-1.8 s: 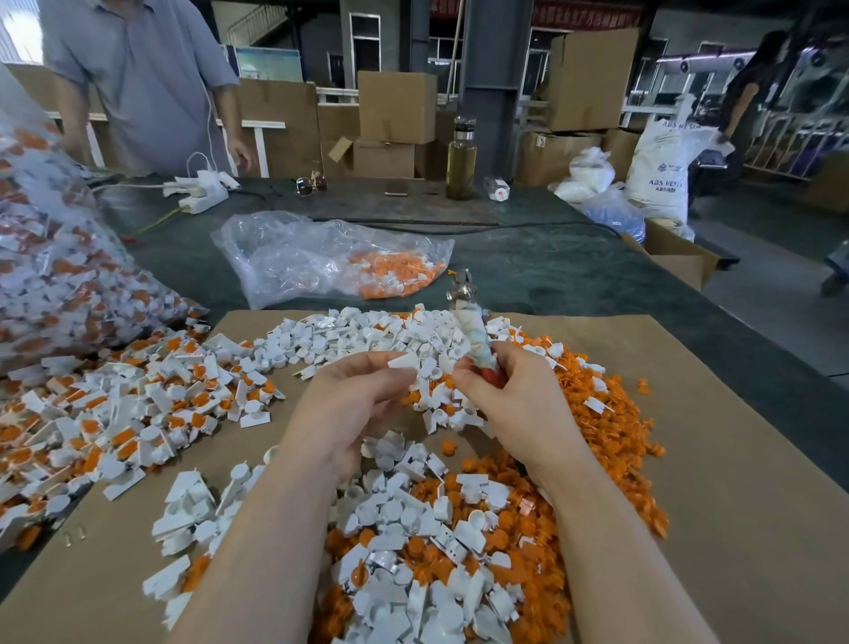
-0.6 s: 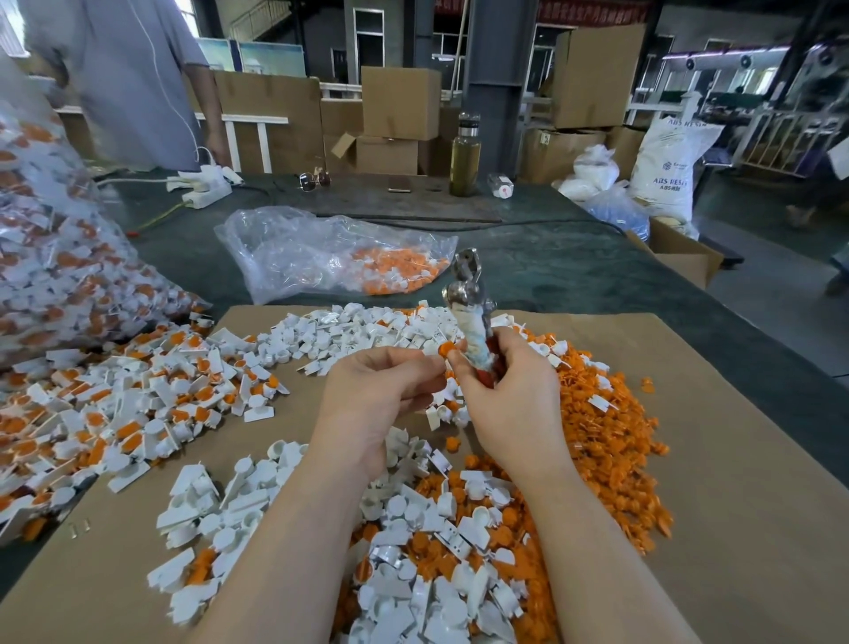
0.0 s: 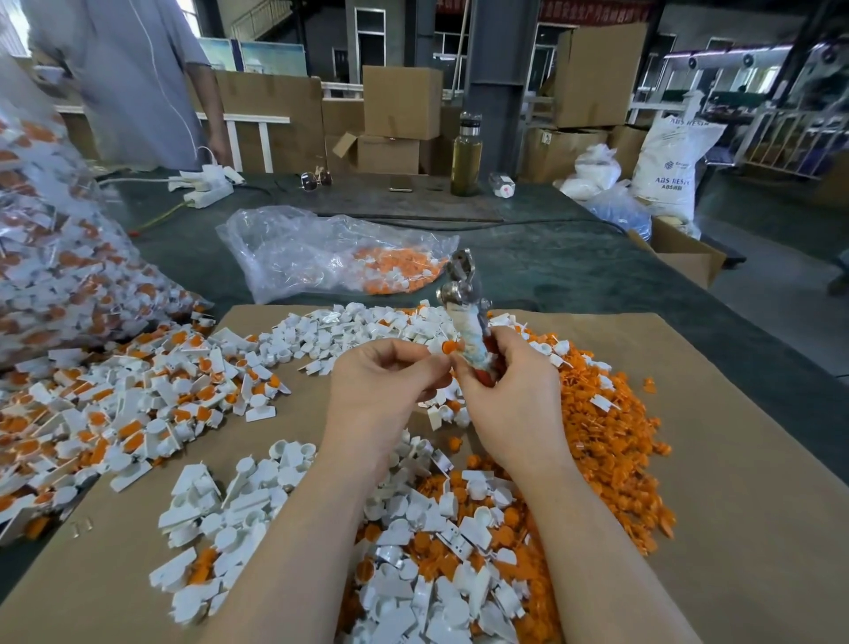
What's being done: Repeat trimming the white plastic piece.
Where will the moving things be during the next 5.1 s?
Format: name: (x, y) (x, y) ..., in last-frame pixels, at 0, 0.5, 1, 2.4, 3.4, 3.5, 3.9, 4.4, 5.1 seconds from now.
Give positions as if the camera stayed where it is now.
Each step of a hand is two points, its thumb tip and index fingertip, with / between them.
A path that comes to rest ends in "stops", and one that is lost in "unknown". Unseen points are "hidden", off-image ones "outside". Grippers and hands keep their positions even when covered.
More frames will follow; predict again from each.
metal pliers with taped handle: (468, 316) (462, 332) (450, 363) (494, 336) (453, 375) (463, 359) (474, 340) (470, 328) (477, 318)
white plastic piece: (435, 349) (409, 337) (397, 326) hidden hidden hidden hidden hidden hidden
small orange plastic cap: (450, 347) (425, 337) (410, 328) hidden hidden hidden hidden hidden hidden
white plastic piece: hidden hidden hidden hidden hidden hidden (393, 372) (401, 364) (424, 355)
small orange plastic cap: hidden hidden hidden hidden hidden hidden hidden (453, 368) (449, 351)
left hand: (449, 359)/(442, 364) (420, 340)/(412, 349) (404, 330)/(404, 337) (198, 350)/(221, 338) (376, 390)/(385, 371) (382, 394)/(390, 379) (390, 364)/(394, 363) (390, 350)/(412, 359) (439, 367)/(430, 347)
right hand: (450, 357)/(461, 346) (446, 378)/(450, 368) (444, 414)/(437, 402) (484, 368)/(490, 385) (447, 414)/(464, 404) (454, 401)/(469, 394) (455, 383)/(472, 368) (452, 367)/(463, 358) (451, 352)/(462, 351)

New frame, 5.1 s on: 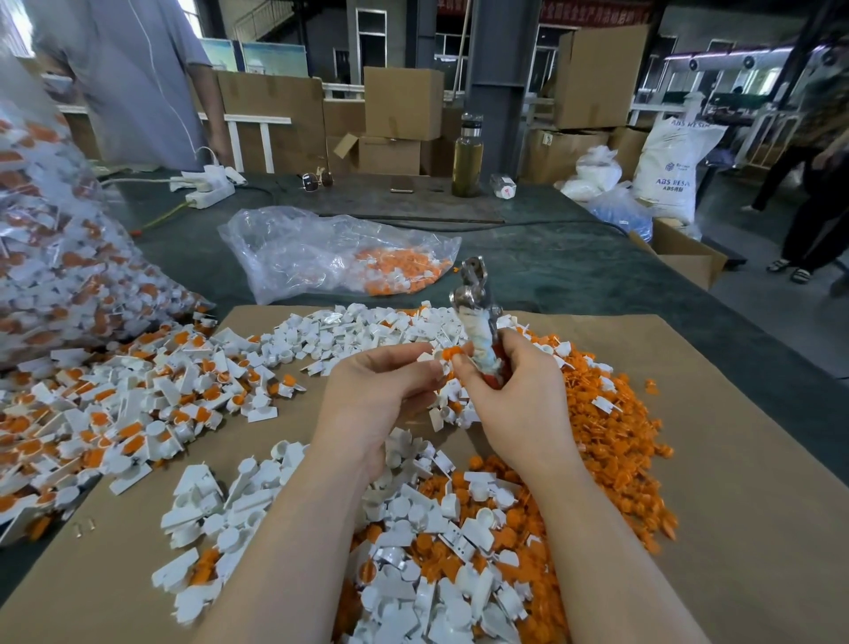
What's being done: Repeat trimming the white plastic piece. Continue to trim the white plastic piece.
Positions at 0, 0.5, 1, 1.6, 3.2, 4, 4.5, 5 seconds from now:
metal pliers with taped handle: (479, 320) (479, 319) (474, 320) (521, 326) (654, 343) (453, 379) (481, 324) (473, 318)
white plastic piece: (426, 357) (438, 350) (437, 349) (430, 340) (414, 340) (375, 336) (419, 352) (437, 353)
small orange plastic cap: (451, 353) (454, 350) (456, 349) (476, 338) hidden hidden hidden hidden
left hand: (442, 369)/(432, 349) (455, 361)/(441, 347) (449, 358)/(441, 347) (442, 346)/(437, 338) (425, 347)/(420, 335) (389, 338)/(375, 330) (429, 356)/(422, 350) (444, 346)/(443, 350)
right hand: (453, 354)/(464, 353) (453, 353)/(465, 349) (453, 355)/(463, 355) (477, 350)/(472, 354) (637, 377)/(660, 378) (453, 410)/(462, 400) (453, 359)/(460, 349) (449, 357)/(468, 330)

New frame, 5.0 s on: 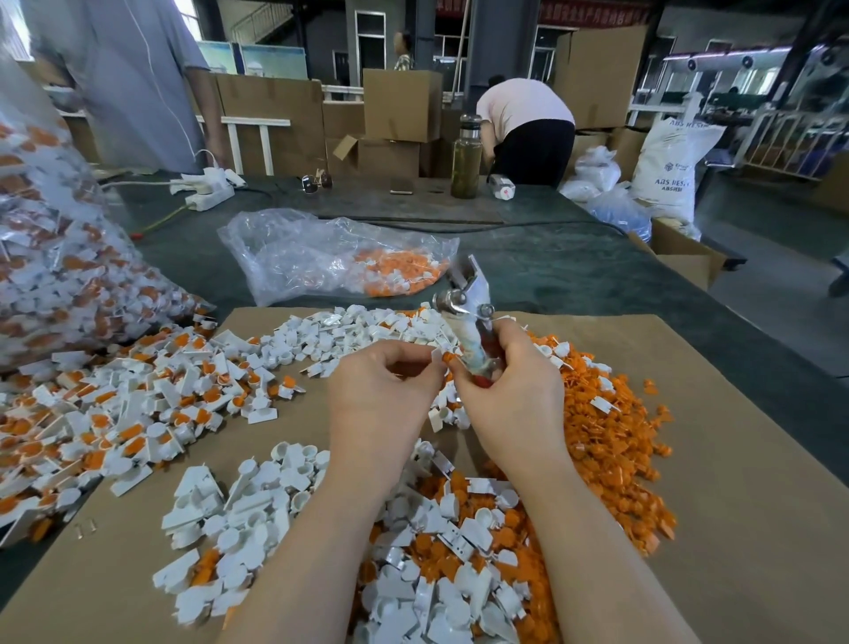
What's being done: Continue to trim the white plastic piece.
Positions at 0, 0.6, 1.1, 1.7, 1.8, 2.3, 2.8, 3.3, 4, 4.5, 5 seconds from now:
metal pliers with taped handle: (471, 320) (464, 325) (459, 353) (449, 368) (450, 368) (445, 369) (474, 357) (480, 360) (463, 348) (482, 334) (481, 329)
white plastic piece: (435, 355) (430, 355) (398, 340) (396, 335) (397, 335) (348, 325) hidden hidden hidden hidden hidden
small orange plastic cap: (448, 359) (446, 359) (414, 341) (411, 337) (411, 336) (358, 322) hidden hidden hidden hidden hidden
small orange plastic cap: hidden hidden hidden hidden hidden hidden hidden hidden (448, 380) (469, 368) (457, 366)
left hand: (442, 348)/(441, 352) (438, 351)/(439, 353) (408, 344)/(403, 339) (404, 342)/(402, 336) (406, 341)/(403, 337) (360, 332)/(358, 328) (193, 361)/(204, 346) (404, 389)/(415, 376) (447, 397)/(441, 371) (449, 422)/(438, 404) (438, 398)/(429, 398)
right hand: (447, 359)/(465, 332) (451, 368)/(457, 343) (449, 400)/(450, 386) (445, 415)/(435, 405) (451, 415)/(433, 406) (440, 405)/(440, 402) (471, 388)/(484, 394) (477, 389)/(497, 397) (448, 379)/(463, 387) (466, 361)/(470, 363) (457, 360)/(459, 358)

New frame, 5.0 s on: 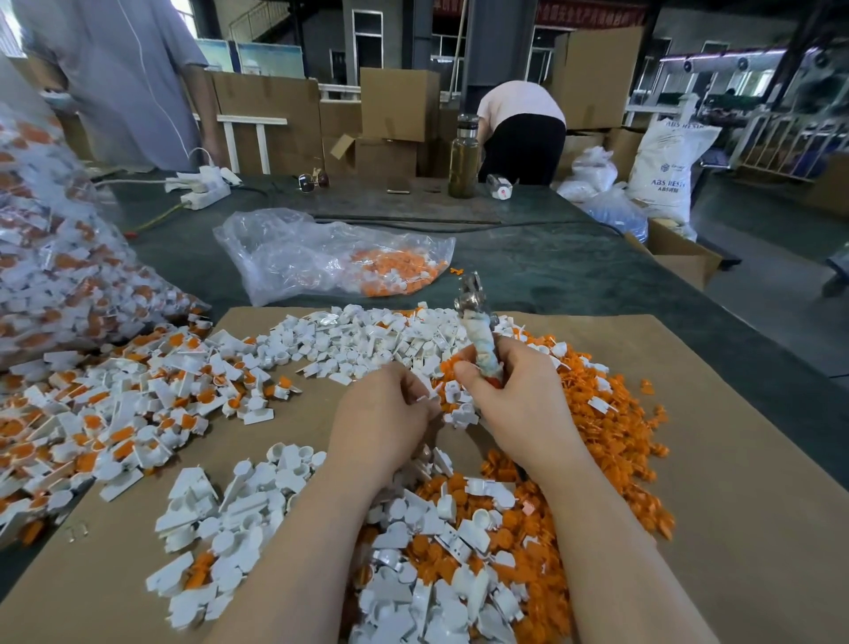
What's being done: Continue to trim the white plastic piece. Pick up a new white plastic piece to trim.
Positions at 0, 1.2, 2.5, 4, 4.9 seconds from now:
metal pliers with taped handle: (479, 328) (472, 324) (451, 368) (472, 361) (474, 367)
white plastic piece: (424, 396) (437, 352) (398, 333) hidden hidden
small orange plastic cap: (455, 365) (452, 351) (414, 333) hidden hidden
left hand: (436, 397)/(427, 398) (453, 362)/(438, 355) (408, 339)/(406, 333) (232, 335)/(238, 328) (412, 418)/(407, 393)
right hand: (455, 359)/(457, 357) (450, 357)/(462, 347) (440, 416)/(435, 400) (464, 388)/(480, 392) (475, 393)/(486, 385)

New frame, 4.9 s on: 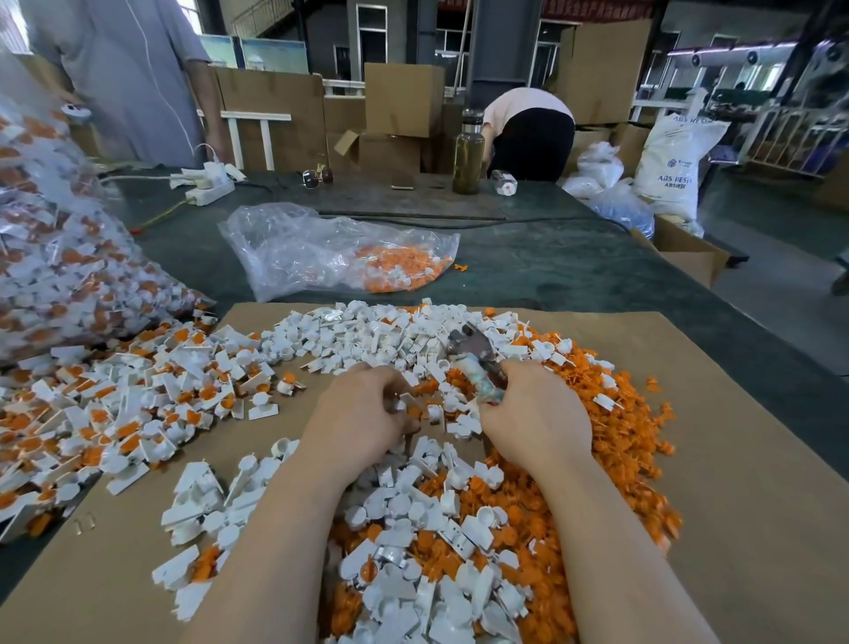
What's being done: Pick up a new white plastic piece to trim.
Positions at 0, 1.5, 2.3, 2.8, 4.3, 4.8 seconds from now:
metal pliers with taped handle: (479, 364) (472, 341) (480, 331) (477, 334) (478, 321) (473, 324)
white plastic piece: hidden hidden hidden (402, 396) (434, 345) (441, 349)
small orange plastic cap: hidden (439, 377) (458, 364) (454, 366) (450, 347) (454, 350)
left hand: (416, 415)/(411, 390) (435, 381)/(449, 367) (393, 389)/(384, 380) (407, 380)/(395, 385) (444, 355)/(433, 350) (451, 352)/(450, 350)
right hand: (479, 391)/(491, 383) (450, 366)/(461, 375) (456, 356)/(466, 362) (453, 360)/(466, 372) (452, 351)/(469, 348) (448, 353)/(464, 352)

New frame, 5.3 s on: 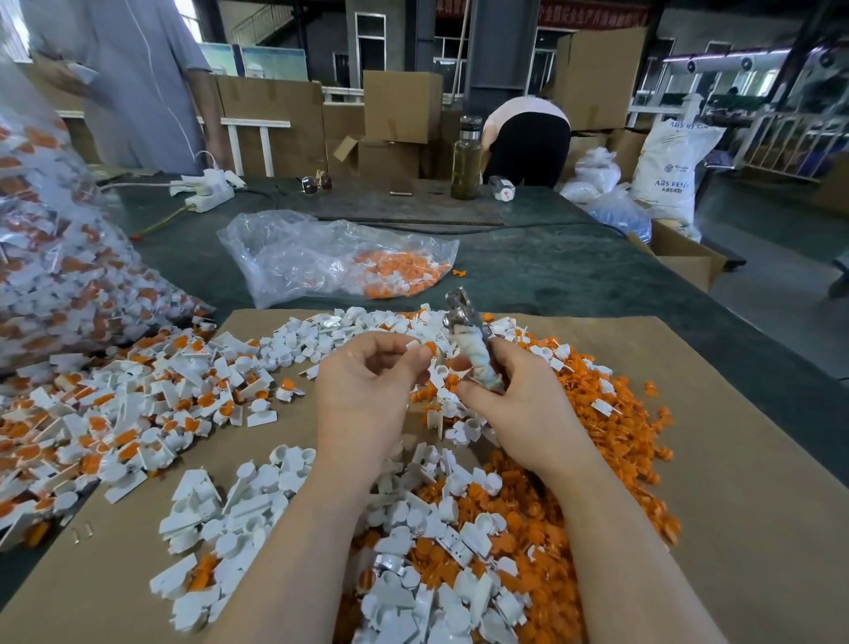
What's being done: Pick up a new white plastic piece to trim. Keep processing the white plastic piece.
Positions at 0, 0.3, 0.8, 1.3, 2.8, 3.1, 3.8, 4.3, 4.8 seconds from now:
metal pliers with taped handle: (471, 341) (460, 365) (455, 369) (447, 367) (484, 344) (477, 346) (484, 333) (484, 332) (474, 335)
white plastic piece: (414, 345) (399, 335) (403, 337) (383, 333) hidden hidden hidden hidden hidden
small orange plastic cap: (430, 348) (415, 337) (418, 340) (395, 331) hidden hidden hidden hidden hidden
white plastic piece: hidden hidden hidden hidden hidden hidden hidden (364, 375) (394, 352)
left hand: (426, 346)/(420, 345) (409, 336)/(407, 332) (415, 340)/(413, 337) (390, 336)/(390, 334) (382, 390)/(406, 380) (380, 388)/(397, 389) (351, 370)/(350, 360) (363, 374)/(367, 362) (408, 347)/(408, 345)
right hand: (456, 379)/(456, 362) (443, 406)/(446, 392) (447, 413)/(442, 406) (444, 406)/(439, 400) (471, 375)/(478, 370) (466, 378)/(476, 384) (462, 362)/(474, 358) (465, 363)/(475, 353) (450, 361)/(460, 351)

